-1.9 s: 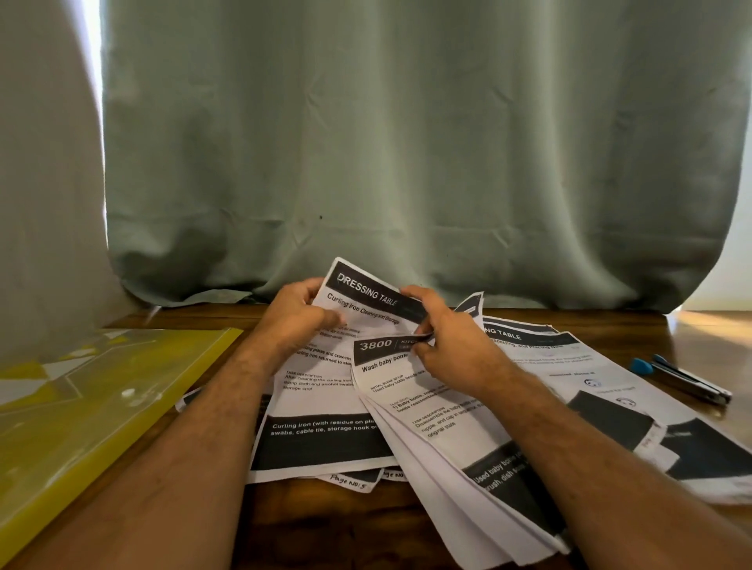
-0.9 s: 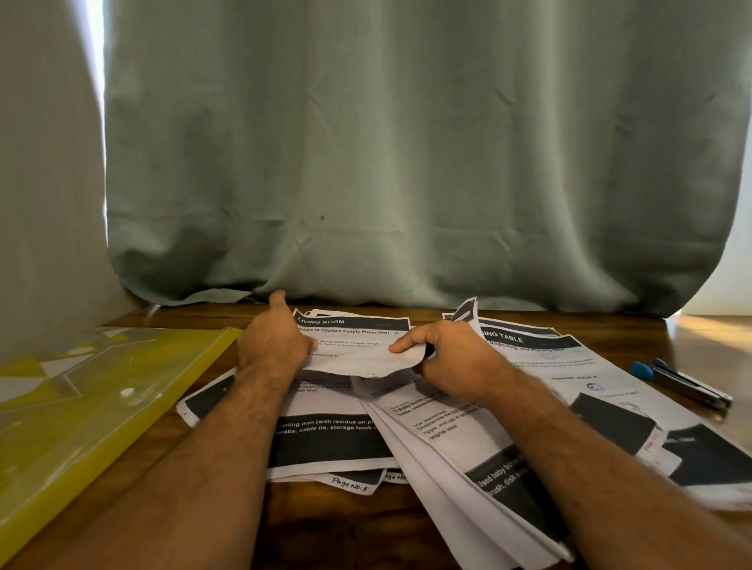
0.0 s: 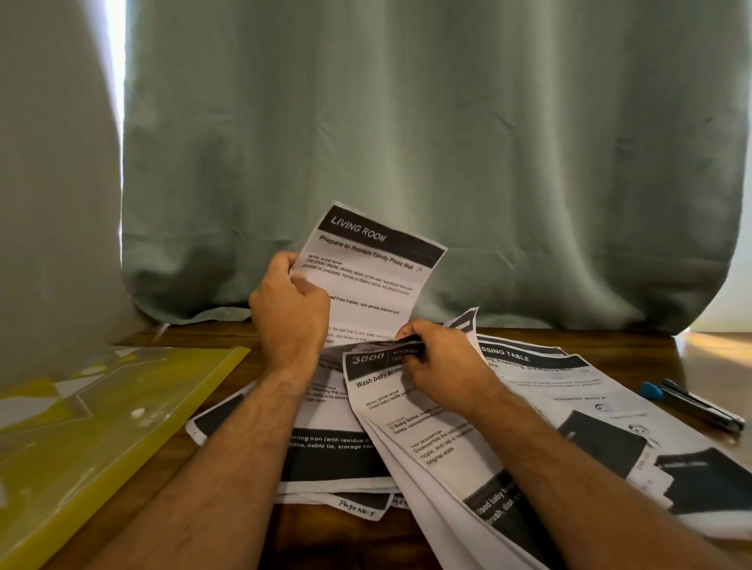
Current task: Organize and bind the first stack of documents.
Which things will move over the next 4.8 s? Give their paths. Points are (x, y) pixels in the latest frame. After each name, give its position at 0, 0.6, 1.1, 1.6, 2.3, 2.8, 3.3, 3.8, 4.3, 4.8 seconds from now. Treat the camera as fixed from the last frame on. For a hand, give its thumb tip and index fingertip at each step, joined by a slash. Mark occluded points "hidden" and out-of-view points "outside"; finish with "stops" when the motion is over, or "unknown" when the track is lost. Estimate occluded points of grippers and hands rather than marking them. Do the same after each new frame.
stack of papers headed 3800 Kitchen: (470, 441) (462, 430) (468, 396) (493, 331) (497, 408) (489, 421) (489, 421) (484, 412) (481, 425) (471, 434)
Living Room sheet: (356, 300) (412, 303) (426, 271) (475, 166) hidden hidden hidden hidden hidden hidden
left hand: (300, 271)/(305, 265) (361, 292)/(364, 287) (344, 259)/(346, 248) (386, 218)/(375, 221) (414, 351)/(438, 349) (397, 341)/(419, 338) (420, 348)/(429, 326) (426, 332)/(428, 317) (414, 323)/(421, 328) (409, 331)/(414, 326)
right hand: (405, 354)/(394, 340) (422, 339)/(419, 307) (445, 292)/(448, 263) (480, 202)/(470, 194) (464, 308)/(456, 298) (469, 310)/(458, 299) (475, 297)/(463, 276) (448, 303)/(439, 281) (431, 299)/(423, 296) (411, 311)/(410, 319)

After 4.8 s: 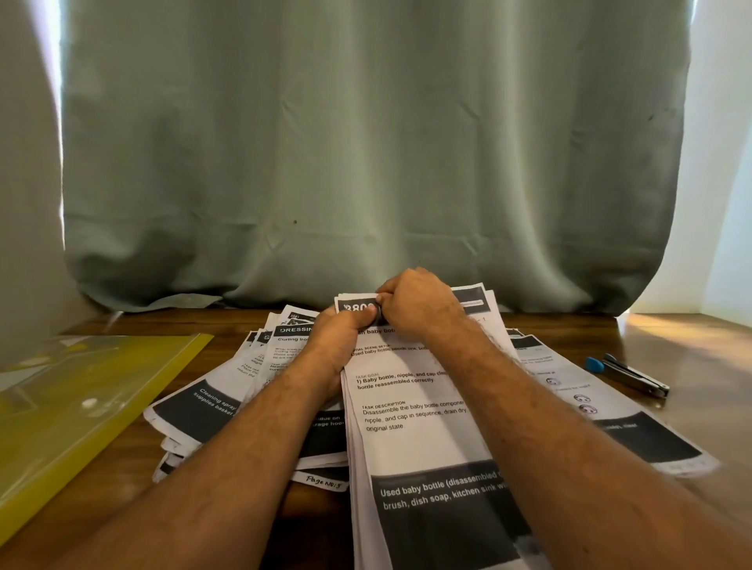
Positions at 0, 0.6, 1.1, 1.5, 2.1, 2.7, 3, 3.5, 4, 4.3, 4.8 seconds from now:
stack of papers headed 3800 Kitchen: (435, 411) (574, 373) (549, 411) (552, 427) (553, 431) (555, 433) (542, 427) (544, 432) (544, 430) (544, 434) (542, 411)
Dressing Table cosmetics sheet: (564, 394) (564, 394) (564, 394) (564, 394) (478, 360) (488, 352) (495, 335) (493, 355) (494, 362) (491, 368) (499, 319)
623 Kitchen sheet: hidden hidden hidden hidden hidden hidden hidden (495, 337) (496, 341) (491, 339) (552, 418)
left hand: (376, 315)/(381, 310) (409, 314)/(430, 335) (439, 383)/(441, 377) (440, 348)/(442, 341) (454, 353)/(448, 357) (456, 337)/(448, 327) (453, 339)/(457, 342) (447, 327)/(442, 315) (421, 314)/(404, 300) (419, 312)/(400, 297) (473, 299)/(468, 293)
right hand: (378, 295)/(377, 303) (446, 281)/(446, 279) (509, 336)/(502, 334) (504, 373)/(497, 365) (502, 378)/(502, 373) (502, 383)/(499, 375) (495, 347)/(496, 320) (500, 353)/(496, 350) (507, 359)/(503, 357) (507, 357)/(502, 357) (509, 326)/(498, 320)

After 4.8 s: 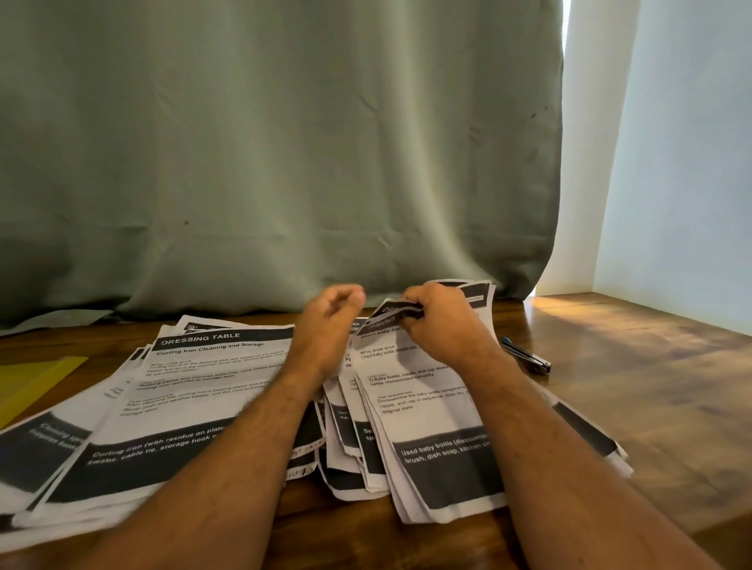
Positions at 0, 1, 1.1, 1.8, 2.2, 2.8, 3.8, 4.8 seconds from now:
stack of papers headed 3800 Kitchen: (437, 400) (430, 385) (430, 384) (423, 367) (385, 315) (388, 310) (402, 268) (389, 313)
Dressing Table cosmetics sheet: (388, 313) (377, 292) (378, 290) hidden hidden hidden hidden hidden
left hand: (366, 294)/(364, 289) (320, 304)/(338, 295) (318, 303)/(335, 295) (371, 305)/(372, 292) (322, 290)/(322, 281) (351, 297)/(351, 278) (369, 289)/(365, 281) (326, 291)/(345, 300)
right hand: (405, 318)/(395, 313) (412, 300)/(419, 297) (412, 297)/(421, 295) (402, 275)/(399, 245) (424, 275)/(467, 240) (415, 295)/(416, 283) (427, 272)/(440, 262) (446, 297)/(447, 303)

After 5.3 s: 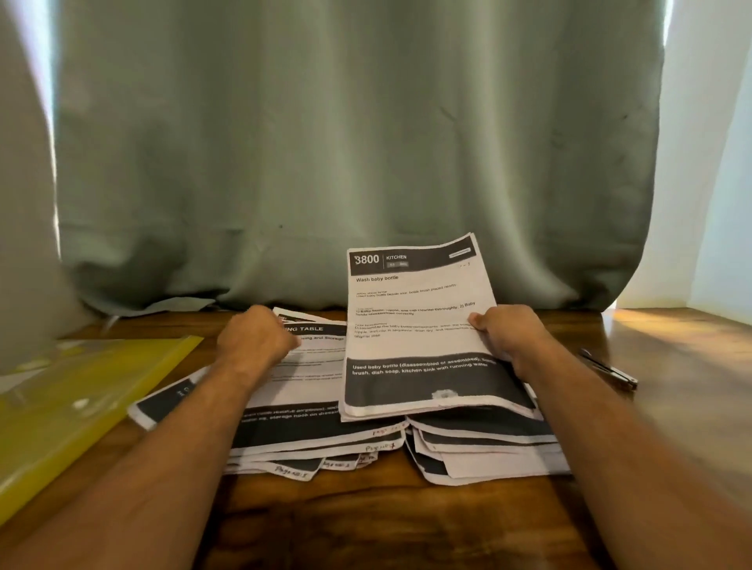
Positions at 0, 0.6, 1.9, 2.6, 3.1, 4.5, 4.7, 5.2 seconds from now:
stack of papers headed 3800 Kitchen: (423, 323) (380, 350) (371, 305) (359, 319) (370, 305) (429, 302) (428, 314) (422, 271)
Dressing Table curling iron sheet: (300, 376) (280, 387) (284, 376) (321, 347) (335, 330) hidden hidden hidden
left hand: (302, 339)/(283, 343) (305, 363)/(258, 344) (254, 322)/(248, 327) (270, 309)/(280, 311) (277, 280)/(299, 298) (389, 314)/(393, 296) (388, 314)/(389, 300) (375, 283)/(371, 263)
right hand: (469, 317)/(473, 321) (427, 327)/(436, 333) (419, 303)/(419, 304) (406, 317)/(404, 320) (420, 305)/(418, 311) (469, 297)/(474, 283) (471, 301)/(470, 298) (469, 281)/(465, 272)

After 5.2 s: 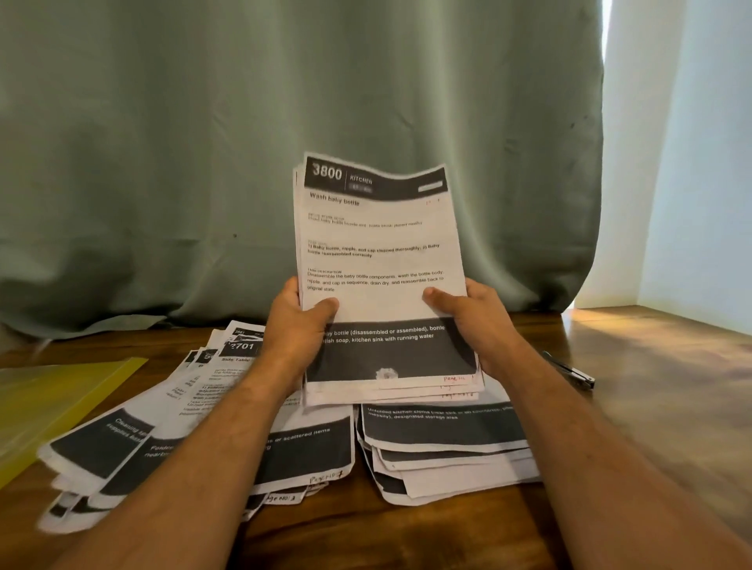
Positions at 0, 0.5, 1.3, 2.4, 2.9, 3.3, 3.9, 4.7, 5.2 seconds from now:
stack of papers headed 3800 Kitchen: (382, 280) (394, 281) (389, 275) (375, 278) (378, 283) (375, 282) (375, 280) (395, 362) (397, 379)
left hand: (333, 294)/(328, 273) (353, 279)/(348, 272) (342, 265)/(347, 274) (324, 273)/(343, 286) (328, 278)/(343, 290) (323, 275)/(339, 286) (322, 275)/(338, 287) (342, 348)/(359, 362) (347, 363)/(360, 379)
right hand: (429, 288)/(426, 279) (438, 270)/(436, 263) (426, 273)/(433, 263) (411, 295)/(415, 277) (409, 304)/(415, 287) (407, 305)/(415, 286) (407, 310)/(412, 293) (458, 285)/(450, 301) (479, 282)/(467, 295)

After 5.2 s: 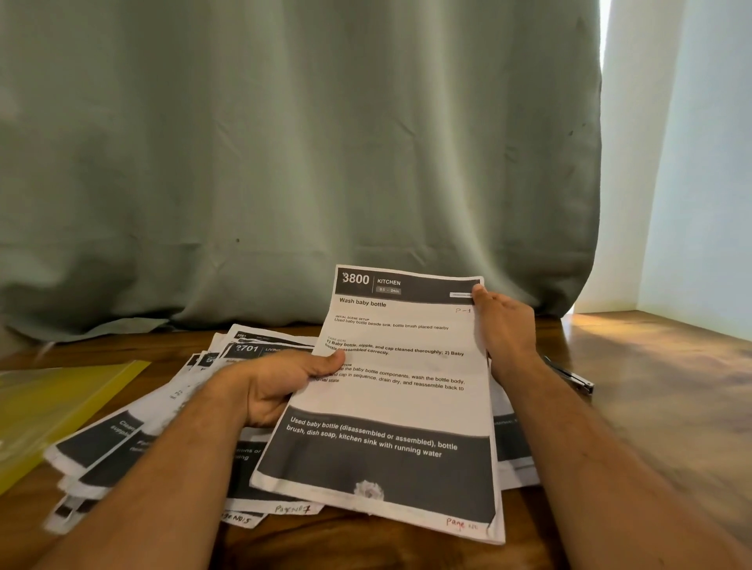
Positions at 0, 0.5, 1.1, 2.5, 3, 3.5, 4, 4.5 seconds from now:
stack of papers headed 3800 Kitchen: (397, 382) (389, 412) (390, 431) (392, 455) (397, 454) (396, 448) (397, 447) (393, 442)
blue and black stapler: (568, 376) (568, 376) (568, 376) (544, 366) (539, 363) (429, 308) (399, 326) (372, 312)
left hand: (347, 366)/(360, 382) (323, 326)/(338, 339) (318, 328)/(318, 326) (335, 349)/(333, 353) (335, 348)/(333, 353) (340, 335)/(343, 336) (345, 326)/(347, 322) (344, 328)/(341, 321)
right hand: (478, 286)/(466, 299) (451, 311)/(449, 314) (441, 320)/(452, 333) (519, 357)/(530, 349) (509, 353)/(527, 346) (421, 317)/(414, 287) (386, 341)/(392, 304) (370, 319)/(361, 295)

